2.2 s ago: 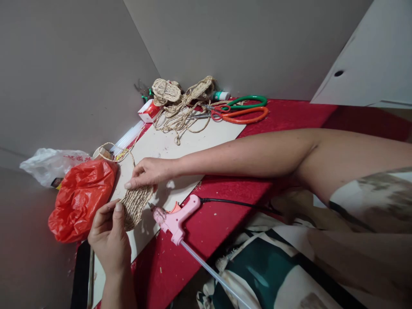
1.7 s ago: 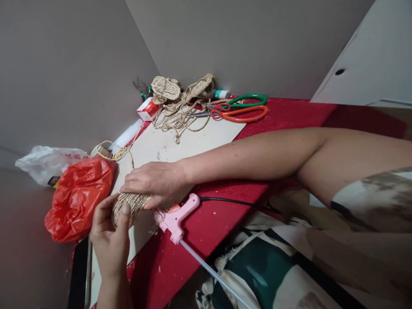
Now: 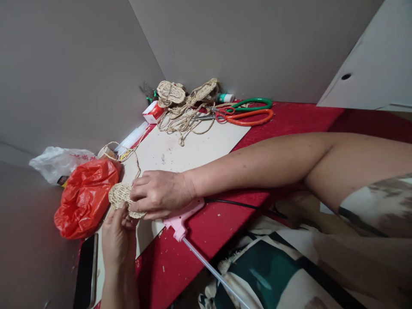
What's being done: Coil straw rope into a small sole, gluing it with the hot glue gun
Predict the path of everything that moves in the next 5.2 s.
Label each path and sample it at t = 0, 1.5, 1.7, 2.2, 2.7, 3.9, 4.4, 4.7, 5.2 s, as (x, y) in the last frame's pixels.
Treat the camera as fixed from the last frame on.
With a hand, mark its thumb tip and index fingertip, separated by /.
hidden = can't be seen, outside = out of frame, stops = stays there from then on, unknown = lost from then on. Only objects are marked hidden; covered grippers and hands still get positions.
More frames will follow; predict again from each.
coiled straw rope sole: (126, 199) (147, 213) (148, 212) (135, 206) (96, 217) (86, 228) (93, 226) (94, 226) (97, 226)
pink hot glue gun: (178, 224) (167, 205) (155, 141) (147, 169) (124, 179) (154, 211) (153, 200) (153, 198) (153, 195)
left hand: (126, 202)/(125, 202) (137, 207)/(130, 221) (148, 211)/(138, 216) (133, 211)/(127, 203) (100, 211)/(96, 199) (92, 223)/(93, 214) (98, 222)/(99, 212) (94, 221)/(101, 211) (91, 220)/(103, 209)
right hand: (144, 218)/(137, 210) (181, 207)/(168, 195) (162, 169)/(155, 159) (146, 195)/(154, 185) (113, 211)/(130, 197) (157, 232)/(167, 216) (160, 225)/(165, 209) unknown

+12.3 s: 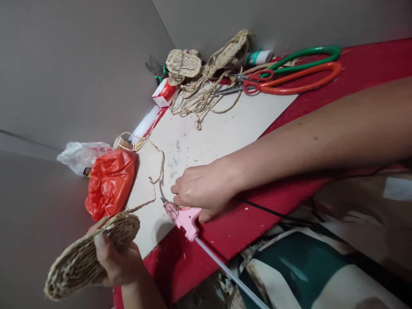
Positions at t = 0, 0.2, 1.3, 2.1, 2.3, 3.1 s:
coiled straw rope sole: (92, 255) (101, 259) (113, 239) (122, 225) stops
loose strand of straw rope: (161, 170) (164, 164) (170, 158) stops
left hand: (99, 239)/(108, 234) (105, 239)/(119, 228) (119, 230)/(128, 227) (118, 220)/(122, 212) (118, 220)/(123, 209) (112, 219)/(117, 214)
right hand: (198, 220)/(186, 206) (168, 219)/(162, 208) (156, 212)/(180, 205) (155, 210)/(181, 208) (154, 209)/(179, 207) (149, 210)/(173, 223)

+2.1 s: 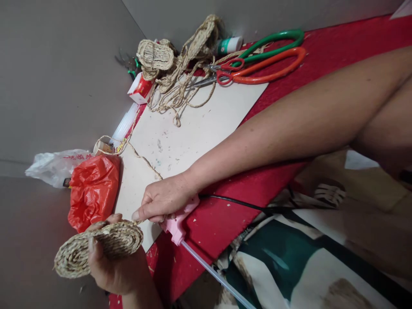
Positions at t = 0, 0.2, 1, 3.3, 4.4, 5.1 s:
coiled straw rope sole: (99, 247) (98, 247) (96, 248) (95, 209) (130, 214) (140, 225)
loose strand of straw rope: (149, 163) (148, 163) (150, 165) (125, 156) stops
left hand: (94, 242)/(97, 233) (95, 242)/(99, 230) (87, 243)/(93, 235) (119, 206)/(122, 188) (104, 218)/(113, 214) (105, 216)/(110, 212)
right hand: (134, 224)/(162, 218) (134, 223)/(160, 217) (127, 225)/(154, 236) (100, 204)/(121, 204) (129, 206)/(145, 198) (141, 215)/(155, 208)

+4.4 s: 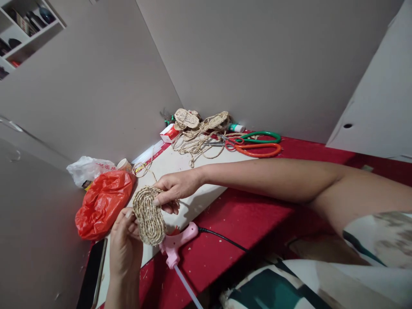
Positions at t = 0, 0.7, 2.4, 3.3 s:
coiled straw rope sole: (149, 215) (155, 225) (146, 202) (151, 223)
left hand: (131, 212)/(134, 212) (134, 209)/(135, 209) (138, 209)/(129, 198) (147, 208)/(142, 202)
right hand: (154, 207)/(164, 206) (158, 217)/(169, 216) (150, 200)/(163, 205) (154, 216)/(160, 212)

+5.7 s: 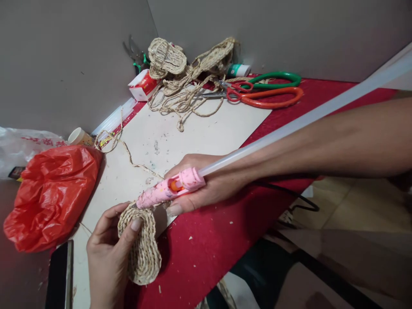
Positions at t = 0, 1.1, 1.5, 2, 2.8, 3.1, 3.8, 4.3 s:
coiled straw rope sole: (140, 244) (141, 243) (139, 242) (137, 242) (131, 239) (128, 240) (123, 241) (122, 240)
pink hot glue gun: (171, 188) (167, 177) (165, 173) (167, 172) (167, 169) (168, 169) (168, 170) (170, 173)
left hand: (137, 222)/(123, 207) (137, 222)/(124, 205) (134, 223)/(119, 206) (131, 221)/(117, 205) (123, 217)/(111, 206) (117, 217)/(107, 206) (113, 214)/(105, 205) (111, 214)/(104, 205)
right hand: (172, 215)/(153, 209) (163, 203)/(188, 202) (159, 194)/(190, 197) (160, 194)/(193, 195) (159, 196)/(197, 193) (161, 197)/(197, 191) (162, 199)/(197, 195) (164, 203)/(199, 196)

